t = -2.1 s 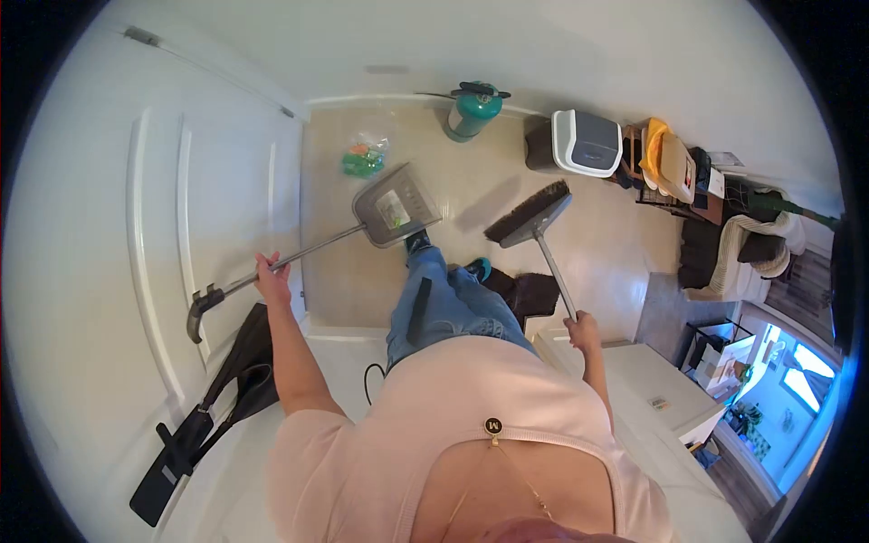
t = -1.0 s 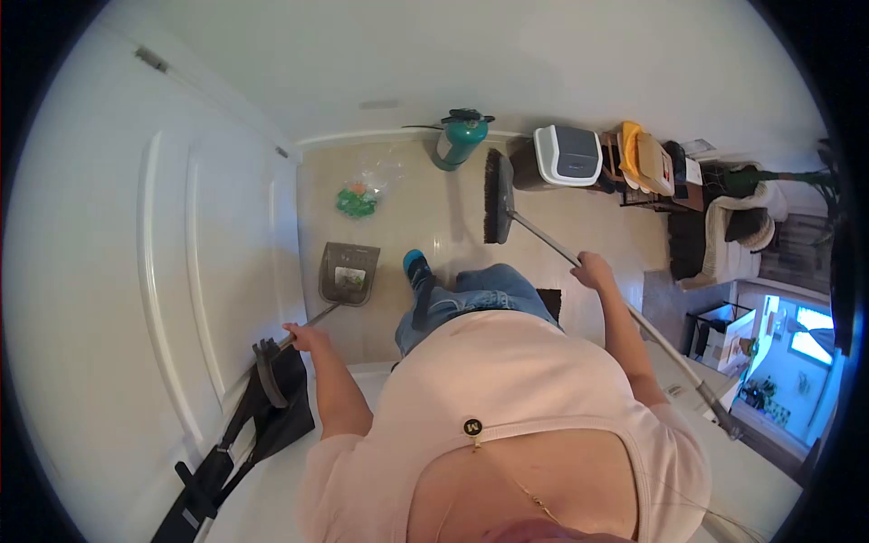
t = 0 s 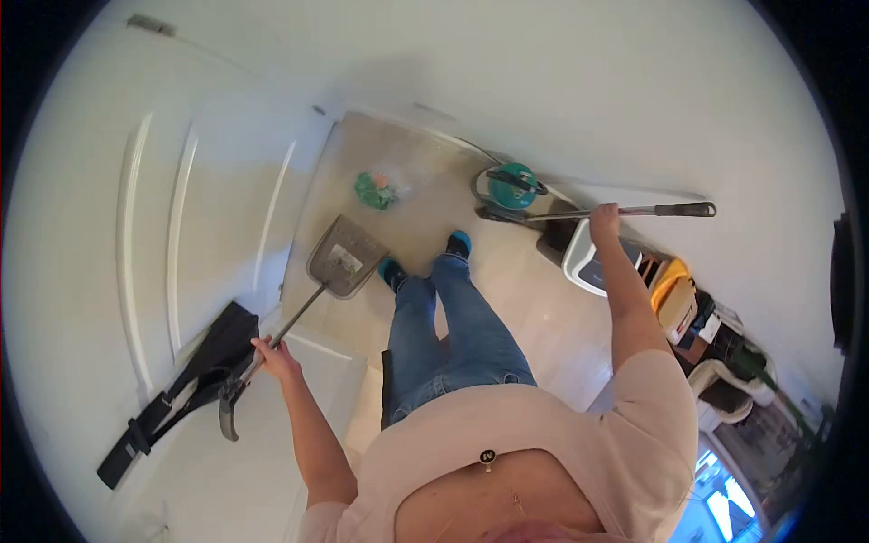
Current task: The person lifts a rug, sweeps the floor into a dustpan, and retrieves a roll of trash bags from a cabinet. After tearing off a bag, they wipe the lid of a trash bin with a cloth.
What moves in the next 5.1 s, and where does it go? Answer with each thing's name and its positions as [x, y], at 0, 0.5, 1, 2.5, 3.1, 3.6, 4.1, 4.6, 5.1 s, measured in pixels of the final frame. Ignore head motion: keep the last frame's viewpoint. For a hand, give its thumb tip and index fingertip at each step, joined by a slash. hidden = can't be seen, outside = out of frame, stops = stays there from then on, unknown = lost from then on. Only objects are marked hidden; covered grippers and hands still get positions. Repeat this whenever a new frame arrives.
long-handled broom: [523, 217] [504, 221] [504, 221] [504, 221] [504, 221] [504, 221] [521, 222] [444, 191] [400, 171]
grey long-handled dustpan: [344, 258] [342, 249] [340, 238] [349, 166] [364, 158] stops
clear plastic bag with green contents: [379, 189] [379, 189] [379, 189] [399, 175] [370, 156] stops
left hand: [252, 341]/[263, 338] [237, 327]/[249, 325] [227, 276]/[238, 280] [280, 138]/[281, 144] [277, 134]/[262, 129] [323, 206]/[321, 194] [421, 247]/[420, 229] [476, 227]/[472, 223] [330, 65]/[332, 67]
right hand: [597, 219]/[599, 213] [505, 215]/[507, 205] [547, 266]/[554, 272] [391, 149]/[390, 142] [399, 210]/[403, 197] [637, 312]/[645, 319] [667, 296]/[663, 298] [491, 276]/[517, 258] [467, 311]/[481, 302]

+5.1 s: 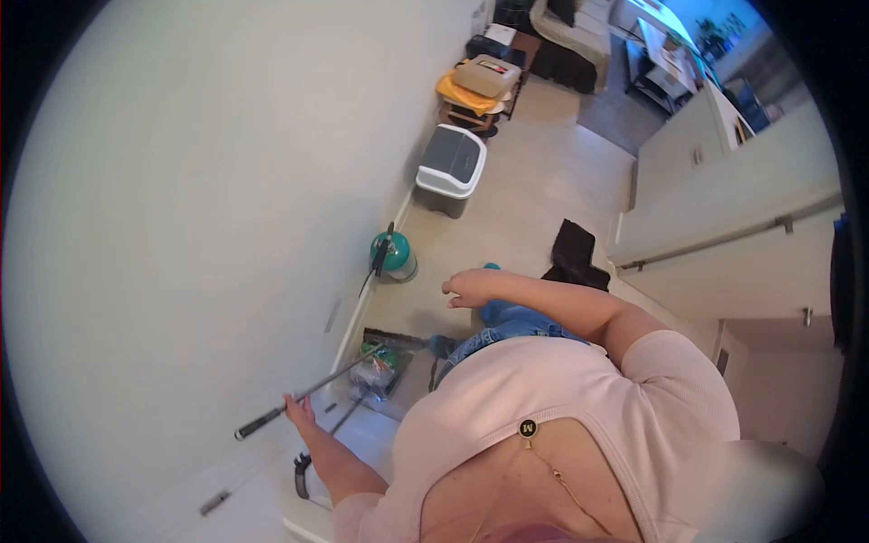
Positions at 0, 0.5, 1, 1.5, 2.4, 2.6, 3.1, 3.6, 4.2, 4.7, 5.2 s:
left hand: [282, 393]/[285, 392] [295, 375]/[297, 375] [541, 128]/[537, 127] [602, 50]/[602, 52] [673, 27]/[674, 29] [674, 31]/[676, 34] [731, 78]/[732, 82] [762, 122]/[762, 125] [783, 181]/[783, 184] [782, 203]/[785, 207] [780, 185]/[782, 187]
right hand: [450, 306]/[448, 293] [491, 237]/[490, 227] [636, 148]/[630, 147] [655, 95]/[651, 96] [704, 56]/[702, 57] [708, 59]/[707, 61] [739, 97]/[740, 102] [758, 128]/[759, 132] [782, 164]/[783, 168] [789, 184]/[789, 187] [771, 184]/[769, 187]

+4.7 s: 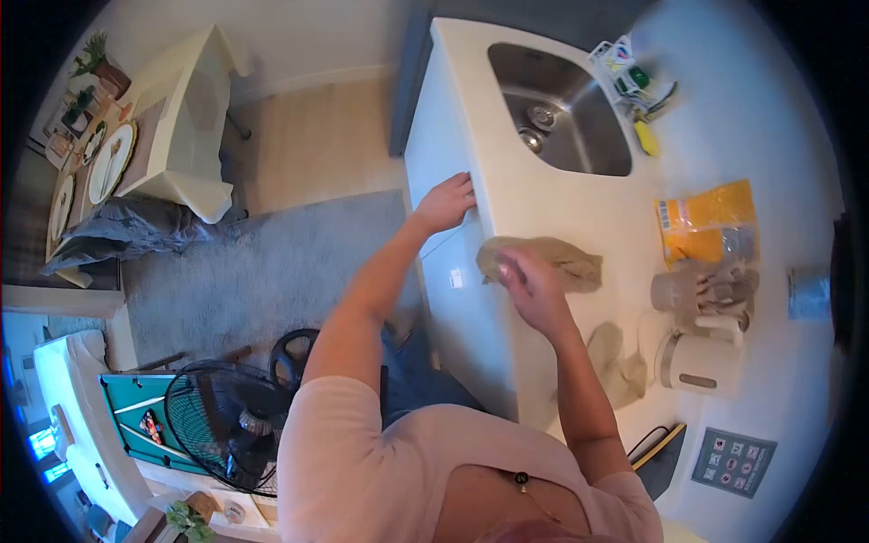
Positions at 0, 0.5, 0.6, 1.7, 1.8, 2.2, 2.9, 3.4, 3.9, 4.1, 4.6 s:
white cabinet door: [433, 156] [386, 128] [376, 130] [327, 133] [317, 134] [314, 138] [319, 148] [318, 150] [331, 119] [340, 126] [322, 105]
roll of black trash bags: hidden hidden hidden hidden hidden [454, 211] [395, 217] [404, 190] [397, 205] [396, 205] [402, 213]
small round metal piece: hidden hidden hidden [396, 141] [396, 141] [396, 141] [391, 155] [389, 162] hidden hidden hidden
left hand: [464, 201]/[481, 191] [331, 175]/[332, 160] [314, 164]/[314, 151] [232, 125]/[229, 123] [233, 125]/[229, 123] [233, 122]/[221, 121] [252, 107]/[230, 107] [238, 99]/[223, 95] [240, 110]/[227, 101] [267, 111]/[253, 99] [207, 110]/[202, 101]
right hand: [502, 273]/[500, 255] [388, 254]/[393, 253] [381, 243]/[388, 244] [475, 185]/[487, 179] [474, 187]/[487, 181] [442, 214]/[448, 222] [404, 223]/[405, 208] [409, 196]/[413, 185] [405, 207]/[406, 204] [405, 209]/[406, 207] [409, 217]/[411, 215]

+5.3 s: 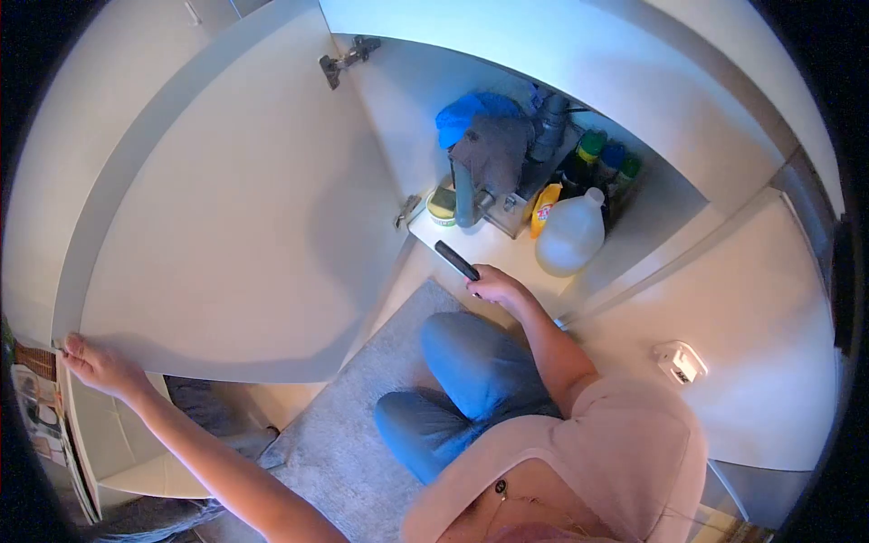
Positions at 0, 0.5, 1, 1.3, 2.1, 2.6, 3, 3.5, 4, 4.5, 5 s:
white cabinet door: [238, 224] [221, 219] [232, 218] [262, 265] stops
roll of black trash bags: [459, 263] [453, 109] [462, 84] [358, 212] [327, 436] [319, 474] [325, 458] [317, 472] [315, 478] [292, 473] [107, 309]
single black trash bag: hidden hidden hidden hidden [348, 342] [361, 361] [353, 412] [344, 426] [340, 422] [347, 464] [245, 393]
left hand: [70, 339]/[75, 333] [70, 334]/[74, 328] [76, 331]/[74, 331] [200, 321]/[176, 313] [306, 431]/[325, 404] [313, 461]/[311, 451] [328, 451]/[319, 435] [295, 472]/[294, 451] [279, 477]/[287, 454] [282, 457]/[287, 456] [106, 277]/[122, 304]
right hand: [470, 291]/[470, 286] [484, 119]/[471, 103] [482, 102]/[480, 89] [375, 211]/[366, 221] [347, 229]/[351, 232] [402, 187]/[411, 165] [321, 427]/[311, 417] [309, 397]/[321, 396] [309, 376]/[320, 375] [356, 477]/[359, 465] [283, 399]/[284, 390]

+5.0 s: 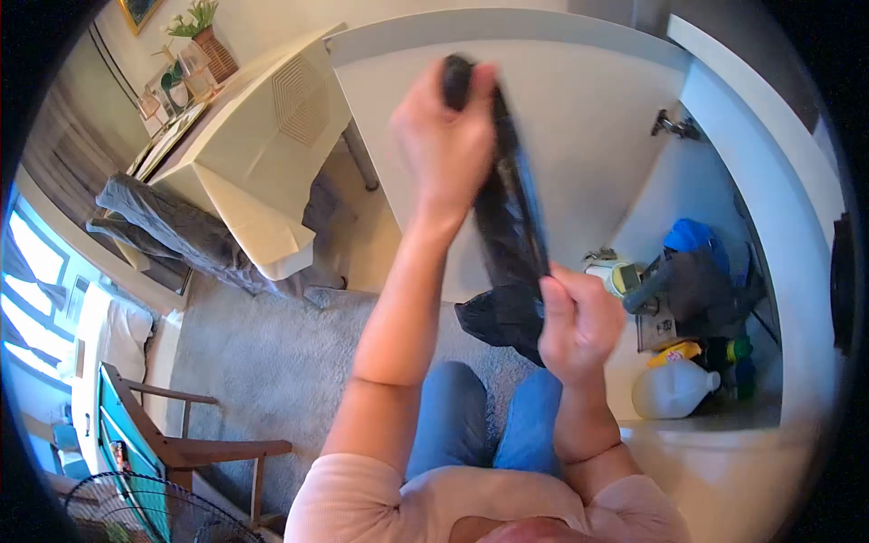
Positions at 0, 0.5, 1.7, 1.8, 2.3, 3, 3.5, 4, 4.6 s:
white cabinet door: [550, 149] [550, 149] [567, 217] [592, 239] hidden hidden hidden hidden hidden
single black trash bag: [516, 251] [490, 142] hidden hidden hidden hidden hidden hidden hidden
left hand: [494, 73]/[468, 98] outside [491, 124]/[439, 98] [671, 267]/[575, 167] unknown
right hand: [540, 283]/[545, 279] outside unknown

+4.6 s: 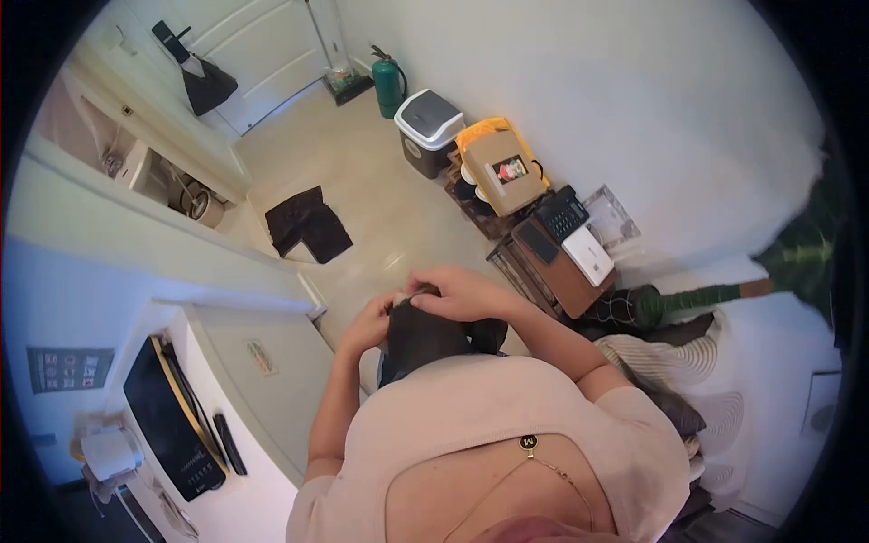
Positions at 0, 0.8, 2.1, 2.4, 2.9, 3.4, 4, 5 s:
single black trash bag: [432, 337] [505, 119] [497, 135] stops
olive-beige cleaning cloth: [399, 299] [364, 77] [408, 102] [399, 104] [420, 99] [420, 114] [415, 99] [430, 130]
left hand: [405, 310]/[407, 294] [360, 73]/[364, 81] [406, 105]/[409, 109] [406, 104]/[409, 101] [426, 96]/[431, 91] [427, 96]/[433, 93] [421, 91]/[426, 88] [421, 97]/[426, 90]
right hand: [417, 299]/[415, 286] [518, 94]/[522, 88] [403, 106]/[406, 96] [406, 117]/[409, 105] [423, 97]/[433, 96] [421, 102]/[427, 98] [431, 105]/[437, 102] [429, 131]/[437, 138]

